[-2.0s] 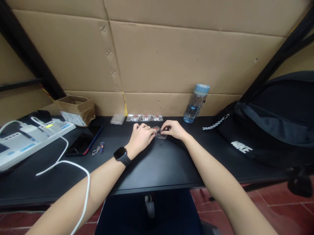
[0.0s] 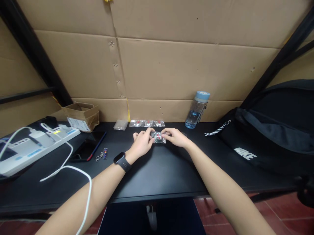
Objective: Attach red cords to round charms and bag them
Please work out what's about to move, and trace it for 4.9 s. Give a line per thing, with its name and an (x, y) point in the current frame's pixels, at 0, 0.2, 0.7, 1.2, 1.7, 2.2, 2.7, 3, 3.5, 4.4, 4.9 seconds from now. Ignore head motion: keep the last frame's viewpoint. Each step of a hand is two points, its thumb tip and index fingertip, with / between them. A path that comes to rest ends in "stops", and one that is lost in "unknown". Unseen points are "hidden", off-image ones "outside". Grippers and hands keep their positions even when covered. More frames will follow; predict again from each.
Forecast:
clear bag with charms inside: (158, 137) (158, 138) (160, 140) (169, 128) (169, 124) stops
round silver charm: hidden hidden hidden hidden hidden (182, 135) (182, 135) (182, 135) (170, 130) (157, 136) (157, 134)
short red cord: hidden hidden hidden hidden hidden hidden hidden hidden hidden (142, 138) (153, 134)
left hand: (153, 139)/(155, 133) (152, 140)/(155, 131) (151, 137)/(153, 129) (150, 136)/(151, 127) (141, 130)/(143, 124) (138, 129)/(141, 128) (131, 130)/(134, 129) (141, 139)/(143, 140) (139, 137)/(140, 139) (141, 137)/(140, 138) (152, 133)/(151, 134)
right hand: (162, 137)/(161, 136) (162, 140)/(160, 134) (159, 143)/(159, 138) (170, 130)/(169, 128) (169, 125)/(169, 123) (174, 124)/(172, 123) (183, 139)/(179, 133) (184, 139)/(180, 134) (171, 136)/(168, 129) (157, 142)/(155, 132) (157, 140)/(156, 130)

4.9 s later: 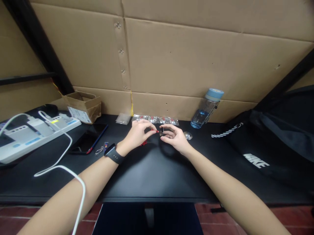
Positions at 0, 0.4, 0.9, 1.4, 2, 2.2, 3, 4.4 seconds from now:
round silver charm: (161, 132) (162, 132) (161, 132) (160, 132) (161, 133) (161, 134) (166, 137) (162, 140)
short red cord: (157, 132) (159, 134) (160, 134) (159, 133) (160, 134) (161, 135) (164, 137) (162, 138)
left hand: (156, 131)/(155, 131) (159, 133)/(159, 133) (160, 133)/(159, 133) (159, 132)/(159, 133) (159, 133)/(159, 134) (160, 134)/(159, 133) (162, 141)/(161, 138) (143, 136)/(142, 136)
right hand: (162, 139)/(161, 127) (161, 140)/(161, 127) (161, 141)/(161, 128) (160, 140)/(164, 128) (163, 136)/(162, 138) (163, 135)/(162, 138) (166, 137)/(167, 139) (188, 139)/(185, 133)

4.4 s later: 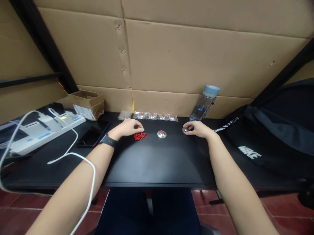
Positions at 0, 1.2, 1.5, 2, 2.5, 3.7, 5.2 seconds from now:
round silver charm: (186, 129) (163, 126) (163, 126) (161, 126) (161, 126) (163, 129) (167, 133)
short red cord: hidden (156, 125) (158, 126) (160, 128) (158, 127) (161, 129) (169, 130)
left hand: (144, 131)/(143, 131) (158, 127)/(158, 126) (160, 127)/(159, 126) (160, 126)/(160, 127) (159, 126)/(160, 127) (163, 134)/(162, 126) (159, 133)/(157, 133)
right hand: (186, 133)/(183, 128) (163, 134)/(162, 120) (163, 134)/(161, 120) (162, 135)/(163, 121) (161, 133)/(164, 128) (165, 131)/(165, 133) (169, 131)/(169, 132)

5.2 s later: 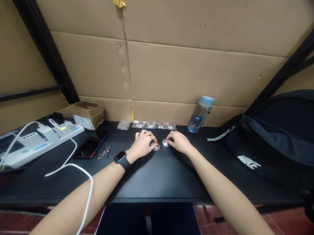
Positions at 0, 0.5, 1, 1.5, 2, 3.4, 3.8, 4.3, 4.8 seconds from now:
round silver charm: (156, 147) (155, 148) (155, 148) (155, 148) (155, 148) (159, 139) (160, 134) (160, 135) (164, 133)
round silver charm: (166, 142) (165, 143) (166, 142) (166, 143) (168, 143) (165, 137) (162, 134) (161, 134) (164, 133)
small clear plastic bag: hidden (125, 125) (123, 123) (138, 122) (156, 135) stops
left hand: (158, 143)/(156, 143) (120, 125)/(125, 118) (119, 121)/(118, 117) (134, 122)/(138, 120) (153, 139)/(157, 133) (157, 138)/(157, 138) (157, 134)/(158, 135) (157, 134)/(157, 134) (154, 135)/(155, 129)
right hand: (168, 141)/(167, 142) (168, 141)/(167, 141) (168, 141)/(167, 141) (167, 140)/(168, 142) (170, 142)/(171, 144) (167, 137)/(167, 138) (164, 135)/(164, 134) (164, 135)/(161, 128) (164, 139)/(163, 127)

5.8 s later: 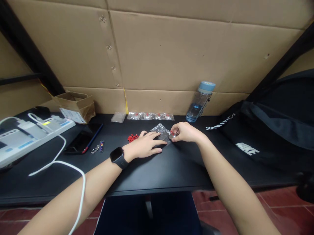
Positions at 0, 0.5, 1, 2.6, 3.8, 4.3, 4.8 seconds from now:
round silver charm: (173, 134) (166, 134) (163, 134) (159, 130) (158, 134) (158, 136) (155, 133)
round silver charm: (174, 133) (167, 134) (164, 134) (159, 130) (159, 134) (159, 136) (156, 133)
short red cord: (173, 133) (167, 132) (164, 131) hidden hidden hidden hidden
small clear plastic bag: (161, 133) (159, 132) (159, 132) (160, 134) (158, 134) (158, 136) (155, 133)
left hand: (162, 150)/(167, 144) (161, 150)/(167, 143) (161, 150)/(166, 142) (155, 144)/(158, 146) (154, 135)/(149, 140) (151, 136)/(156, 136) (153, 134)/(150, 136)
right hand: (173, 141)/(172, 135) (168, 139)/(168, 136) (166, 136)/(167, 134) (165, 131)/(164, 129) (163, 132)/(166, 137) (166, 138)/(156, 135) (159, 133)/(157, 131)

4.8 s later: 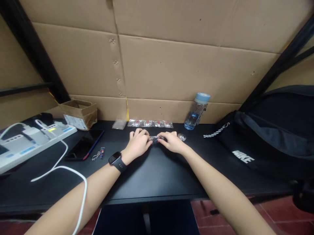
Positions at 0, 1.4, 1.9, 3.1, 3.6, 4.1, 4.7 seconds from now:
round silver charm: (154, 140) (144, 123) hidden hidden hidden hidden hidden
round silver charm: (155, 140) (145, 122) hidden hidden hidden hidden hidden
small clear plastic bag: (154, 140) (145, 123) stops
small clear plastic bag: (119, 124) (120, 122) (119, 122) (104, 112) (160, 137) stops
left hand: (152, 141)/(150, 142) (117, 123)/(118, 118) (114, 121)/(113, 117) (101, 113)/(98, 112) (156, 141)/(156, 140) (139, 141)/(138, 141) (140, 138)/(139, 140)
right hand: (159, 140)/(157, 138) (149, 124)/(149, 120) (180, 127)/(180, 125) (181, 136)/(180, 131) (183, 141)/(179, 134) (182, 140)/(178, 135) (183, 139)/(180, 132)

